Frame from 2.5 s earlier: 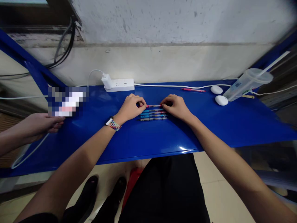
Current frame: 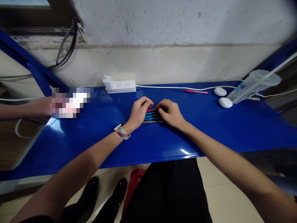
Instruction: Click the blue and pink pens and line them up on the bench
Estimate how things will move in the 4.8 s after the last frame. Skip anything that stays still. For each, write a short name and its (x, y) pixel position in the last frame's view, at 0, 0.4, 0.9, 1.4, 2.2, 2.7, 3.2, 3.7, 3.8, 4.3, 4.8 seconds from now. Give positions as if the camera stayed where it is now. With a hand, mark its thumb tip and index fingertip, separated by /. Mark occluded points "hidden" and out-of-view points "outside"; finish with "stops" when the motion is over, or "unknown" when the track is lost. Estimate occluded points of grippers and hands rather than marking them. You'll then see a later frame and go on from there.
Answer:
black and clear pen: (154, 121) (154, 121) (152, 122) (152, 124) (156, 99) (156, 100) (156, 100) (156, 97) (156, 97) (155, 98) (156, 95)
left hand: (151, 102)/(152, 106) (151, 102)/(152, 106) (150, 101)/(151, 106) (150, 100)/(151, 105) (150, 101)/(152, 99) (150, 102)/(153, 99) (148, 96)/(148, 105) (148, 98)/(147, 98) (145, 94)/(144, 105) (141, 89)/(139, 109) (144, 95)/(143, 99)
right hand: (160, 109)/(155, 111) (159, 110)/(155, 112) (155, 120)/(155, 123) (155, 124)/(156, 124) (168, 97)/(168, 98) (167, 98)/(168, 98) (166, 98)/(166, 98) (168, 96)/(169, 96) (167, 97)/(169, 96) (166, 98)/(167, 96) (168, 97)/(169, 94)

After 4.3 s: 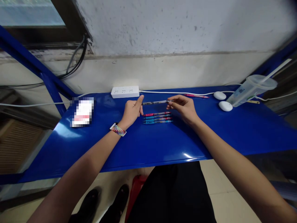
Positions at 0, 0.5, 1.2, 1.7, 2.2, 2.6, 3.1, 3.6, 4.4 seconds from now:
left hand: (144, 94)/(142, 113) (147, 99)/(146, 104) (143, 99)/(144, 97) (143, 97)/(143, 102) (144, 96)/(143, 103) (143, 96)/(143, 103) (147, 98)/(145, 108) (146, 96)/(140, 112) (150, 103)/(149, 102)
right hand: (168, 103)/(169, 100) (169, 101)/(171, 99) (177, 97)/(177, 97) (178, 96)/(178, 96) (178, 98)/(178, 96) (178, 98)/(178, 96) (170, 102)/(171, 100) stops

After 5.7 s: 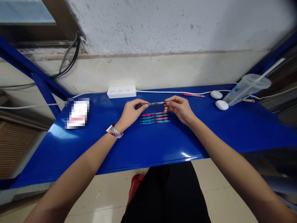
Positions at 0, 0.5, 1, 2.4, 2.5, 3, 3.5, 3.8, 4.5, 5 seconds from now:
right hand: (166, 103)/(167, 102) (166, 103)/(167, 101) (167, 103)/(168, 101) (171, 96)/(163, 94) (170, 97)/(162, 95) (169, 96)/(164, 94) (170, 96)/(164, 90) (172, 94)/(162, 91) (172, 93)/(159, 93) (172, 92)/(159, 94)

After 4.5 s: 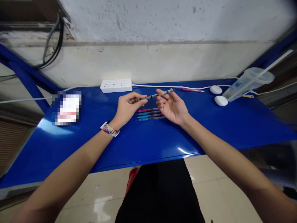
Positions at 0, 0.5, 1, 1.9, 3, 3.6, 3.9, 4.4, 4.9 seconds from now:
black and clear pen: (153, 96) (154, 95) (154, 95) (153, 95) (153, 95) (152, 96) (152, 102) (152, 106) (152, 106)
left hand: (149, 101)/(146, 97) (149, 101)/(146, 97) (149, 101)/(146, 98) (148, 100)/(145, 97) (147, 101)/(144, 98) (145, 100)/(143, 97) (144, 102)/(145, 100) (144, 106)/(145, 108) (144, 104)/(146, 106)
right hand: (170, 87)/(156, 87) (170, 86)/(156, 88) (172, 85)/(157, 88) (173, 87)/(160, 88) (170, 93)/(164, 88) (167, 93)/(163, 91) (162, 102)/(159, 101) (163, 105)/(159, 106) (163, 104)/(159, 105)

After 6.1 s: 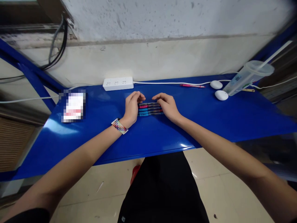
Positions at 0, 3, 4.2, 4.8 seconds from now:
blue pen: (152, 115) (154, 123) (153, 117) (155, 117)
left hand: (139, 90)/(142, 98) (171, 182)/(169, 149) (141, 120)/(143, 121) (143, 106)/(141, 100)
right hand: (159, 101)/(153, 100) (169, 184)/(173, 149) (168, 116)/(165, 118) (166, 101)/(162, 93)

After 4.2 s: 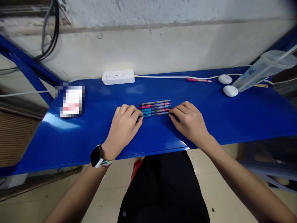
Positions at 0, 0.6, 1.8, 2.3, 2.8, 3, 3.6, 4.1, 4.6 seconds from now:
left hand: (142, 117)/(144, 118) (144, 102)/(143, 96) (146, 100)/(147, 99) (142, 100)/(146, 99) (133, 90)/(132, 94) (133, 94)/(129, 98) stops
right hand: (171, 113)/(167, 115) (169, 97)/(165, 87) (166, 101)/(158, 96) (165, 100)/(158, 100) (172, 87)/(177, 94) (173, 88)/(178, 94) (173, 88)/(179, 93) stops

